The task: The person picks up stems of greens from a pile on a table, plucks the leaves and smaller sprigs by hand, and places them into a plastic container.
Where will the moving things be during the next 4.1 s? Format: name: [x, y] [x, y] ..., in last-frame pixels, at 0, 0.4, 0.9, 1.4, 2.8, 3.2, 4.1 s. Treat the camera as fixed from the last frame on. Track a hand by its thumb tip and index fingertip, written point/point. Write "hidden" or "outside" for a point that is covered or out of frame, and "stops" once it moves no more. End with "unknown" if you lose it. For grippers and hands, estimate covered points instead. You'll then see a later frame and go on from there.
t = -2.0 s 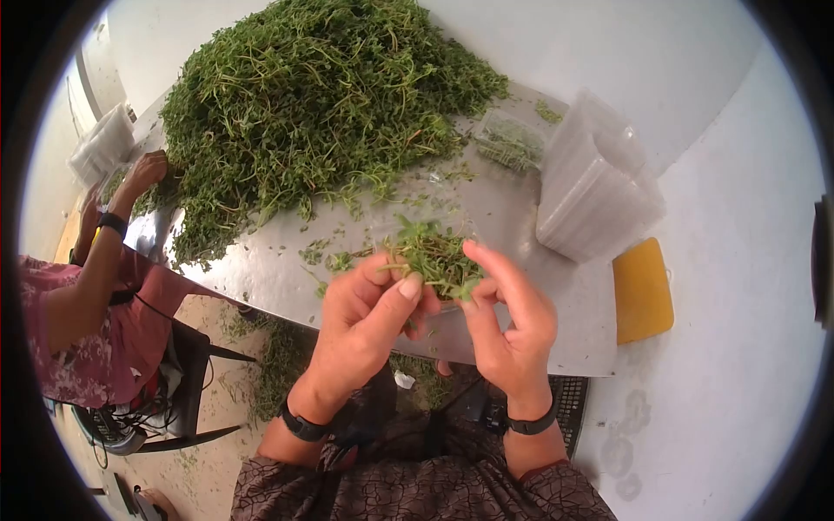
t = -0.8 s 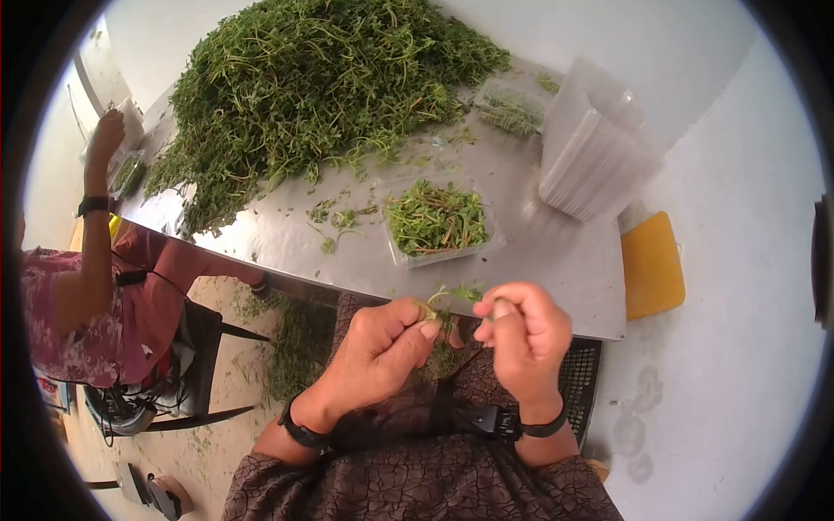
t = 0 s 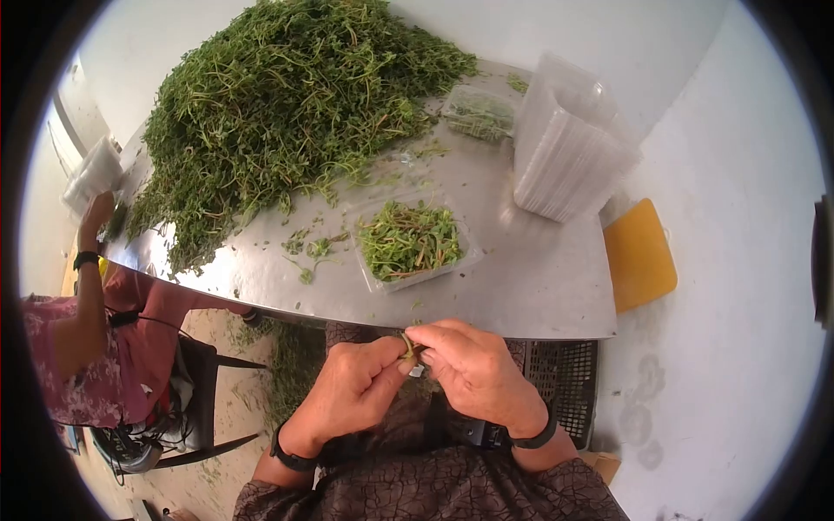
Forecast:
leafy green stem: [409, 346] [409, 330] [417, 304] [406, 248] [387, 206] hidden hidden
left hand: [405, 366]/[402, 366] [404, 344]/[400, 346] [412, 318]/[409, 321] [404, 263]/[402, 273] [384, 221]/[382, 239] [394, 230]/[406, 195] [435, 263]/[437, 230]
right hand: [422, 357]/[409, 331] [434, 346]/[421, 328] [436, 317]/[424, 306] [430, 265]/[415, 265] [458, 201]/[448, 202] [458, 202]/[448, 180] [477, 228]/[476, 230]

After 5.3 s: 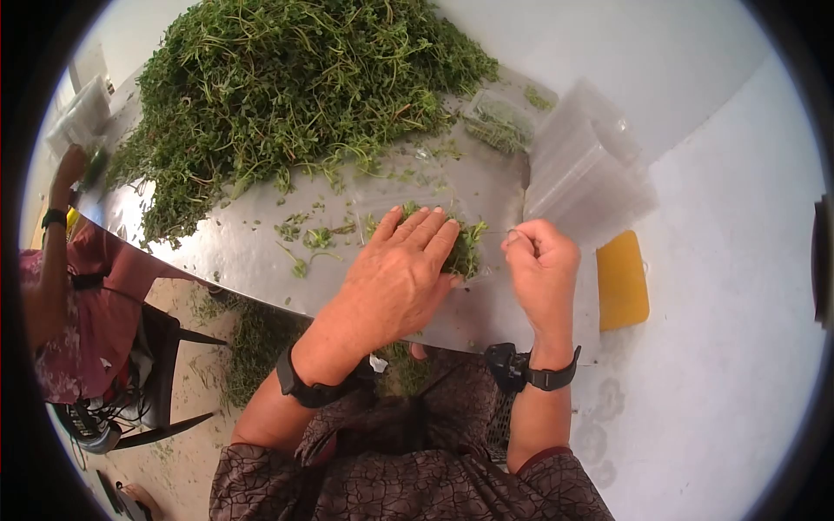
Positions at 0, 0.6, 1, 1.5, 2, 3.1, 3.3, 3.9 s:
thin brownish stem: [495, 233] [517, 202] [526, 206] [589, 351] hidden hidden hidden hidden
left hand: [443, 277]/[455, 218] [438, 281]/[451, 247] [440, 279]/[447, 252] [438, 274]/[448, 241] [383, 269]/[395, 235] [370, 300]/[389, 271] [391, 305]/[395, 274] [398, 295]/[397, 262]
right hand: [512, 238]/[512, 247] [544, 197]/[528, 196] [576, 208]/[561, 202] [643, 347]/[633, 346] [562, 421]/[558, 424] [557, 369]/[560, 355] [526, 318]/[532, 289] [451, 272]/[456, 243]

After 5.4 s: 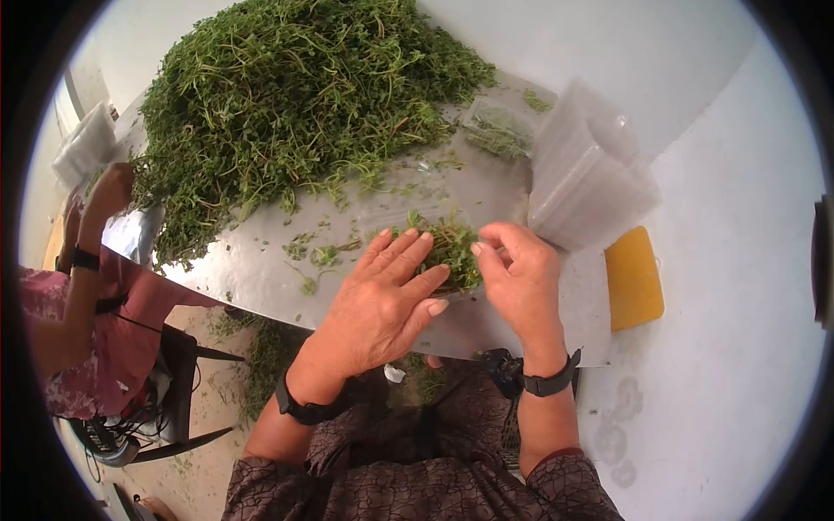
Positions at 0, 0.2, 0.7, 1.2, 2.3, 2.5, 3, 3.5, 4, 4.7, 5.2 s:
small green sprig: hidden hidden hidden hidden hidden hidden [331, 187] [357, 160] hidden hidden hidden
left hand: [439, 304]/[439, 268] [400, 298]/[407, 256] [400, 303]/[403, 267] [294, 236]/[300, 208] [322, 207]/[326, 198] [320, 199]/[322, 189] [318, 192]/[318, 193] [318, 149]/[317, 165] [378, 219]/[398, 218] [317, 278]/[306, 234] [310, 263]/[309, 254]
right hand: [480, 245]/[484, 238] [495, 250]/[499, 229] [456, 268]/[455, 246] [489, 291]/[491, 269] [481, 338]/[489, 340] [481, 333]/[488, 334] [473, 331]/[477, 328] [469, 335]/[473, 332] [467, 327]/[470, 322] [469, 321]/[472, 313] [466, 317]/[467, 314]

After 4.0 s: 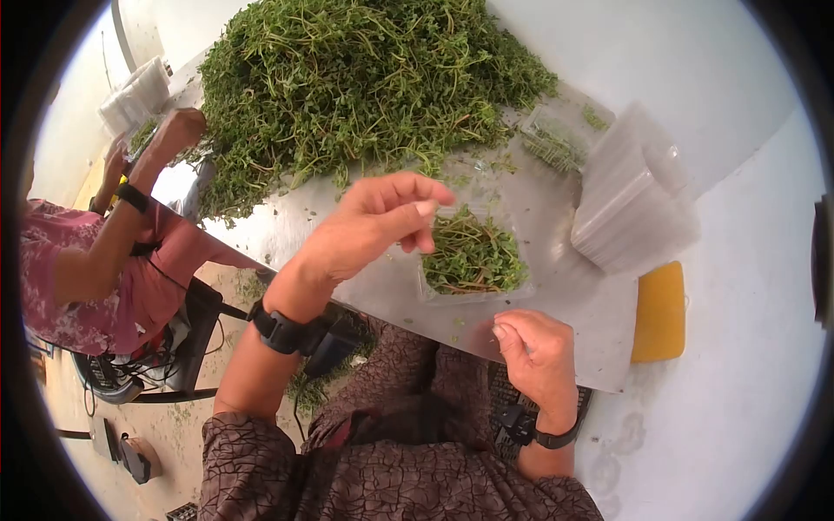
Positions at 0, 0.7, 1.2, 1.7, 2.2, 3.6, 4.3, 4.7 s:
small bunch of green sprigs: [370, 237] [370, 237] [371, 234] [492, 241] hidden hidden hidden hidden
left hand: [432, 208]/[451, 210] [360, 255]/[356, 212] [355, 240]/[355, 231] [474, 229]/[477, 216] [416, 244]/[438, 225] [465, 332]/[500, 299] [450, 360]/[458, 347] [475, 308]/[491, 299]
right hand: [498, 327]/[501, 323] [501, 322]/[505, 315] [498, 318]/[500, 315] [501, 316]/[503, 313] [540, 307]/[542, 297] [503, 325]/[510, 319] [487, 359]/[489, 359] [518, 301]/[518, 299]

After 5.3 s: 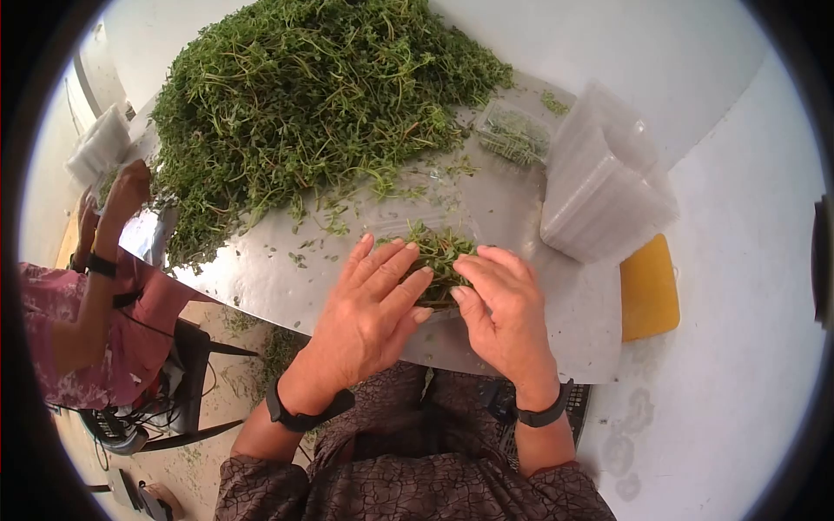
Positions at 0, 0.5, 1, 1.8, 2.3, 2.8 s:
left hand: [419, 310]/[425, 272] [433, 321]/[427, 282] [439, 326]/[437, 274] [457, 319]/[449, 274] stops
right hand: [460, 290]/[463, 265] [457, 277]/[465, 258] [474, 269]/[474, 243] [463, 236]/[458, 218] [483, 233]/[482, 224] [488, 241]/[478, 218]

